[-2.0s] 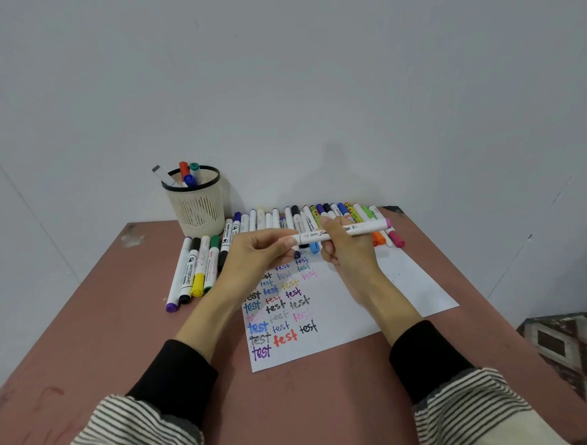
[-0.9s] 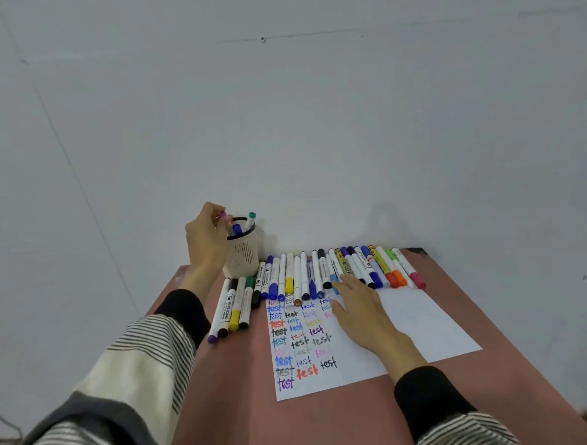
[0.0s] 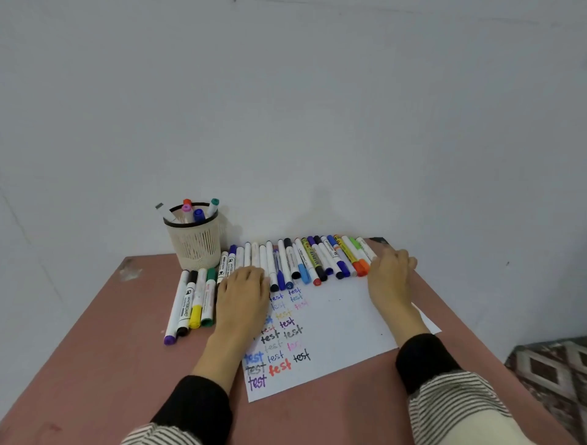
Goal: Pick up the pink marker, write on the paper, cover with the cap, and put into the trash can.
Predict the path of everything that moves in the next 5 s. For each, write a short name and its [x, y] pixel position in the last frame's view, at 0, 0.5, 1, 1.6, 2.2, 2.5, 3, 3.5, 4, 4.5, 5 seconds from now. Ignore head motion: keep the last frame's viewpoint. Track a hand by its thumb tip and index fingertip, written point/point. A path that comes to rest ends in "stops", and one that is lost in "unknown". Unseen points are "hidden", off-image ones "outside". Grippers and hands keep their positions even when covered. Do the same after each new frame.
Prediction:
white marker with dark pink end: [370, 251] [337, 231] [282, 263] [312, 274] [320, 270] [337, 264] [323, 284] stops
dark pink marker cap: [369, 260] [349, 248] [323, 265] [287, 288] [279, 288] [248, 268] stops
left hand: [264, 272]/[262, 268] [269, 255]/[270, 249] [289, 263]/[288, 262] [304, 284]/[286, 300] [305, 282]/[285, 301] [254, 262]/[262, 275] stops
right hand: [381, 256]/[383, 253] [350, 242]/[344, 250] [317, 244]/[309, 258] [313, 254]/[318, 277] [329, 249]/[323, 269] [308, 259]/[317, 268] [297, 282]/[310, 300] [299, 283]/[313, 298] [306, 283]/[320, 293] [306, 282]/[319, 293] [309, 276]/[317, 294]

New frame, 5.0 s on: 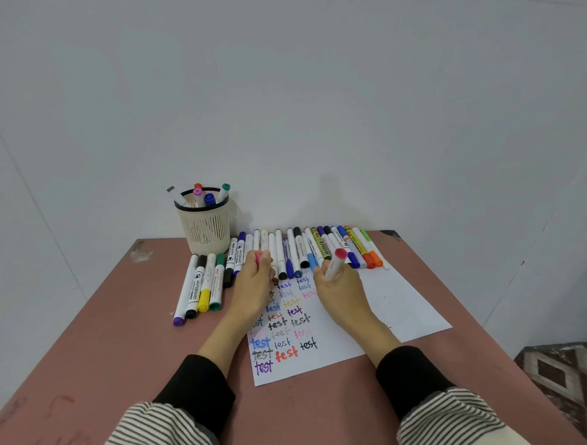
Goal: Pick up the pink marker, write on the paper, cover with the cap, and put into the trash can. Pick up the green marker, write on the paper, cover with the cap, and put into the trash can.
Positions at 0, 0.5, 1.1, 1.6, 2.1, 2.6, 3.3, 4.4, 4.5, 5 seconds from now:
white marker with dark pink end: [333, 270] [365, 256] [330, 259] [329, 261] [335, 260] [537, 297] outside hidden hidden hidden
dark pink marker cap: [259, 256] [272, 261] [289, 266] [298, 267] [304, 265] [488, 298] outside hidden hidden hidden
left hand: [267, 249]/[271, 265] [278, 248]/[286, 238] [294, 269]/[295, 259] [293, 262]/[302, 271] [295, 254]/[300, 269] [421, 302]/[425, 297] [499, 340]/[475, 310] [296, 274]/[298, 267] [275, 273]/[278, 266] [268, 268]/[266, 256]
right hand: [318, 265]/[326, 283] [335, 236]/[332, 245] [315, 255]/[316, 258] [317, 258]/[315, 260] [328, 250]/[323, 256] [526, 280]/[515, 294] outside [413, 281]/[392, 273] [400, 276]/[379, 264] [373, 254]/[386, 253]

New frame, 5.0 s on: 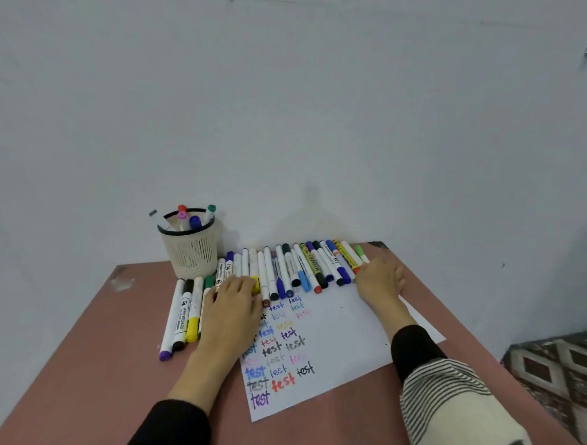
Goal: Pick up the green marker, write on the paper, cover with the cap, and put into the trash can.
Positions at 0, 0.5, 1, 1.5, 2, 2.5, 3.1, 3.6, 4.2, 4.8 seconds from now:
slim white and green marker: [364, 258] [300, 272] [289, 290] [293, 290] [325, 265] [331, 288] [324, 293] [326, 290] [328, 290] [332, 290]
light green marker cap: [359, 250] [276, 275] [274, 287] [274, 286] [257, 274] stops
left hand: [259, 289]/[256, 276] [266, 281]/[264, 256] [262, 291]/[268, 281] [257, 290]/[263, 284] [264, 278]/[263, 288] stops
right hand: [363, 267]/[375, 266] [308, 267]/[300, 265] [283, 293]/[281, 283] [282, 291]/[282, 281] [318, 265]/[310, 252] [298, 276]/[307, 297] [301, 296]/[315, 305] [305, 294]/[317, 302] [306, 289]/[322, 301] [310, 288]/[320, 304]

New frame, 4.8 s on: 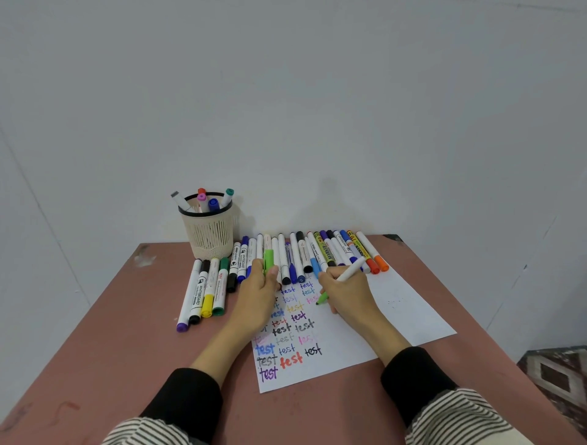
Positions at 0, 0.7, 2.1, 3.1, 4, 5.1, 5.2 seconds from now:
slim white and green marker: [343, 278] [344, 277] [329, 268] [316, 276] [312, 277] outside [578, 411]
light green marker cap: [269, 260] [270, 260] [299, 276] [299, 273] [294, 272] [573, 342] [563, 385]
left hand: [275, 263]/[273, 275] [276, 264]/[273, 276] [297, 280]/[307, 277] [286, 271]/[293, 268] [281, 266]/[288, 262] [495, 331]/[480, 311] [494, 332]/[474, 312]
right hand: [321, 275]/[330, 290] [326, 277]/[334, 288] [317, 264]/[323, 270] [303, 276]/[302, 262] [307, 274]/[314, 279] outside outside/[580, 427]

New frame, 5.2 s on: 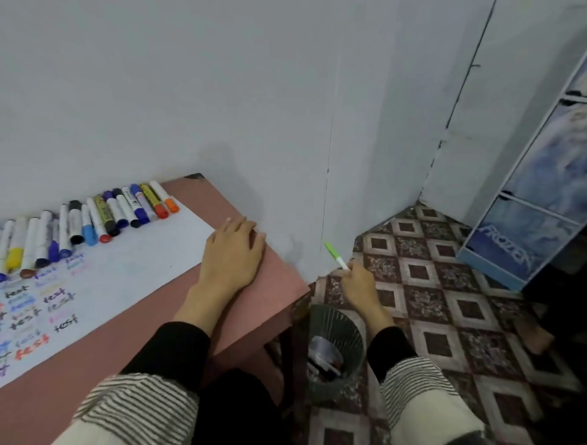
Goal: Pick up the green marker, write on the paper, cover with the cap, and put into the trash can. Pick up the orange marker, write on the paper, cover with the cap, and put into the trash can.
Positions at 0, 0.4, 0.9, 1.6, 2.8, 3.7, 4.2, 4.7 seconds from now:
slim white and green marker: [341, 262] [342, 334] hidden hidden hidden hidden hidden hidden
light green marker cap: [332, 250] [336, 326] hidden hidden hidden hidden hidden hidden
white marker with orange end: [163, 196] [163, 196] [163, 196] [163, 196] [5, 229] [123, 239] [129, 249] [120, 229]
orange marker cap: [172, 206] [172, 206] [172, 206] [172, 206] hidden [91, 260] [105, 275] [77, 266]
left hand: [260, 231]/[252, 221] [262, 230]/[257, 224] [239, 220]/[245, 220] outside/[7, 252] outside [50, 258]/[50, 269] [71, 262]/[41, 296] [41, 258]/[31, 273]
right hand: [347, 270]/[344, 272] [346, 340]/[347, 339] [320, 268]/[316, 263] [172, 197]/[179, 207] [41, 213]/[51, 222] [91, 177]/[102, 210] [82, 174]/[104, 210] [60, 187]/[26, 222]

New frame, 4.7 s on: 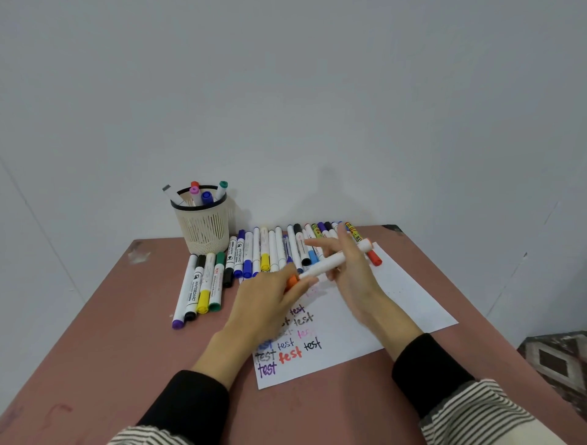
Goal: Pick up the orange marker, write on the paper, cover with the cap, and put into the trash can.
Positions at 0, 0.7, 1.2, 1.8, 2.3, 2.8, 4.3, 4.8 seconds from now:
white marker with orange end: [332, 261] [334, 270] [333, 269] [335, 265] [338, 265] [340, 265] [349, 253] [330, 256]
orange marker cap: [293, 282] [258, 259] [258, 259] [259, 259] [259, 260] [258, 259] [281, 261] [292, 263]
left hand: [315, 281]/[293, 286] [263, 248]/[269, 268] [265, 249]/[270, 267] [265, 249]/[271, 268] [266, 249]/[270, 267] [267, 249]/[271, 267] [283, 260]/[287, 251] [292, 264]/[294, 257]
right hand: [338, 224]/[303, 244] [307, 272]/[319, 286] [305, 271]/[315, 289] [311, 269]/[320, 283] [312, 268]/[320, 283] [315, 265]/[326, 281] [333, 242]/[323, 246] [315, 249]/[318, 254]

